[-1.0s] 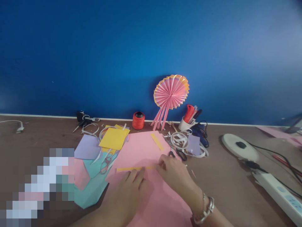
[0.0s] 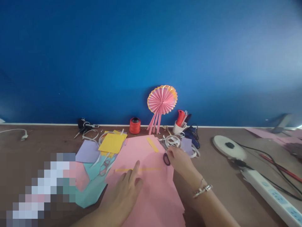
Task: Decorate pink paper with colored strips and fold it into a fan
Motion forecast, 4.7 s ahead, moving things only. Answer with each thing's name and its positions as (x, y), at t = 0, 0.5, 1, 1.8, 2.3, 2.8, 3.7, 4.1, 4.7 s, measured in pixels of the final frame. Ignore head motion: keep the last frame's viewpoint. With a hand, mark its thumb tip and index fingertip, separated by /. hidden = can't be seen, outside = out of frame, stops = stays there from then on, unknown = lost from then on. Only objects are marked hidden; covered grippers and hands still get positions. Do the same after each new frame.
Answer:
black-handled scissors: (167, 156) (167, 156) (170, 152) (175, 151) (174, 147) (171, 146) (166, 150) stops
pink sheet with yellow border: (145, 201) (143, 202) (144, 198) (148, 189) stops
left hand: (131, 186)/(137, 184) (120, 183)/(128, 179) (146, 172)/(150, 170) (150, 149)/(156, 151) (153, 148)/(154, 150) (157, 140)/(155, 141) (155, 142)/(156, 142) stops
right hand: (171, 152)/(170, 157) (170, 156)/(170, 154) (173, 155)/(171, 153) (177, 156)/(178, 160) (175, 151)/(173, 151) (169, 152)/(169, 149) (162, 156)/(161, 151) stops

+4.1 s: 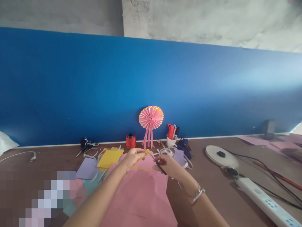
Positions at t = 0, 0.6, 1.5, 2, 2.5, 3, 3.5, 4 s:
black-handled scissors: (157, 161) (157, 161) (157, 161) (157, 162) (157, 161) (162, 166) (162, 168) (168, 169)
pink sheet with yellow border: (139, 197) (139, 197) (139, 197) (139, 197) (139, 197) (139, 197) (131, 195) (126, 199)
short yellow paper strip: (143, 156) (144, 155) (144, 155) (144, 155) (142, 156) (137, 150) (133, 155) (133, 155)
left hand: (146, 154)/(148, 155) (146, 154)/(148, 154) (146, 153)/(147, 153) (145, 153)/(147, 153) (145, 153)/(147, 155) (137, 151)/(140, 149) (146, 190)/(149, 186) (145, 197)/(150, 189)
right hand: (153, 167)/(154, 163) (153, 168)/(154, 163) (154, 167)/(155, 163) (154, 168)/(155, 163) (155, 168)/(156, 164) (164, 168)/(164, 166) (164, 168)/(162, 166) (152, 173)/(151, 174)

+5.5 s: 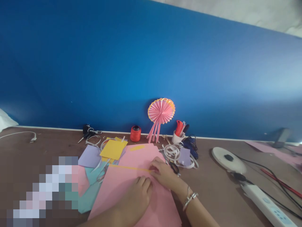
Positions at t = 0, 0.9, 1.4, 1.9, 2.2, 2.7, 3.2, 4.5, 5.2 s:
left hand: (147, 193)/(152, 186) (147, 194)/(152, 185) (147, 193)/(151, 187) (149, 193)/(151, 188) (148, 193)/(150, 188) (148, 192)/(150, 188) (150, 193)/(152, 188) (144, 174)/(147, 175) (147, 184)/(153, 180)
right hand: (154, 173)/(151, 173) (152, 173)/(153, 173) (156, 172)/(154, 173) (155, 171)/(153, 174) (157, 167)/(158, 168) (155, 165)/(157, 168) (157, 170)/(153, 170) (151, 172)/(146, 165) (158, 169)/(161, 172)

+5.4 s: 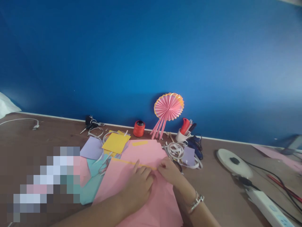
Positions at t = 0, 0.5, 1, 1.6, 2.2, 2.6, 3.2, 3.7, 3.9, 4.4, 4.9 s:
black-handled scissors: (177, 165) (177, 165) (177, 165) (177, 165) (177, 165) (175, 163) (173, 162) (165, 160) (156, 169) (151, 172) (149, 171)
pink sheet with yellow border: (128, 192) (128, 192) (128, 192) (128, 192) (127, 192) (131, 195) (140, 192) (140, 194) (138, 193) (137, 195) (137, 195)
left hand: (152, 186)/(155, 180) (151, 185)/(154, 181) (151, 186)/(154, 181) (151, 186)/(155, 178) (148, 182)/(156, 177) (147, 175)/(156, 163) (143, 163)/(140, 168) (144, 164)/(143, 166) (141, 161)/(143, 162) (141, 163)/(142, 166) (140, 163)/(141, 166)
right hand: (161, 167)/(165, 171) (160, 168)/(164, 174) (160, 168)/(163, 173) (160, 168)/(162, 168) (156, 165)/(159, 171) (157, 166)/(155, 169) (174, 165)/(173, 161) (166, 165)/(163, 154) (157, 174)/(152, 162) (154, 178)/(146, 169) (152, 177)/(146, 169)

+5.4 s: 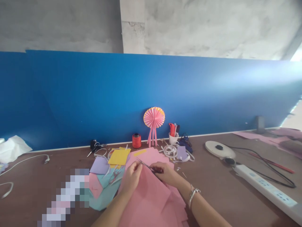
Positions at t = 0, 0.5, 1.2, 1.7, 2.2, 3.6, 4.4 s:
black-handled scissors: (151, 168) (162, 163) (163, 162) (161, 162) (163, 162) (155, 160) (148, 162)
pink sheet with yellow border: (145, 197) (146, 196) (146, 204) (147, 200) stops
lavender paper square: (100, 165) (100, 165) (100, 165) (100, 165) (102, 165) (131, 176) (139, 181)
left hand: (142, 163)/(143, 168) (143, 164)/(145, 166) (156, 183)/(157, 184) (159, 191)/(162, 184) (98, 163)/(96, 160) (136, 155)/(136, 158) (141, 159)/(143, 162)
right hand: (154, 174)/(148, 170) (165, 167)/(165, 165) (166, 166)/(165, 166) (165, 164)/(163, 165) (166, 164)/(166, 165) (159, 163)/(155, 154) (155, 166)/(147, 158)

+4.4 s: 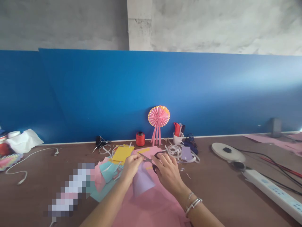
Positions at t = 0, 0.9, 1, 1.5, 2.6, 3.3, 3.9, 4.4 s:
black-handled scissors: (151, 161) (152, 159) (154, 157) (157, 165) (170, 157) (167, 159) (160, 164) (160, 163)
lavender paper square: (142, 178) (143, 177) (142, 174) (145, 174) (155, 155) (144, 147) stops
left hand: (144, 157)/(146, 160) (143, 157)/(145, 160) (141, 155)/(142, 158) (137, 152)/(138, 155) (137, 154)/(138, 154) (138, 152)/(138, 155) stops
right hand: (158, 165)/(151, 157) (160, 164)/(152, 156) (162, 163)/(155, 154) (152, 171)/(153, 165) (164, 159)/(167, 154) (161, 159)/(161, 158) (155, 165)/(155, 165) (155, 165)/(155, 165)

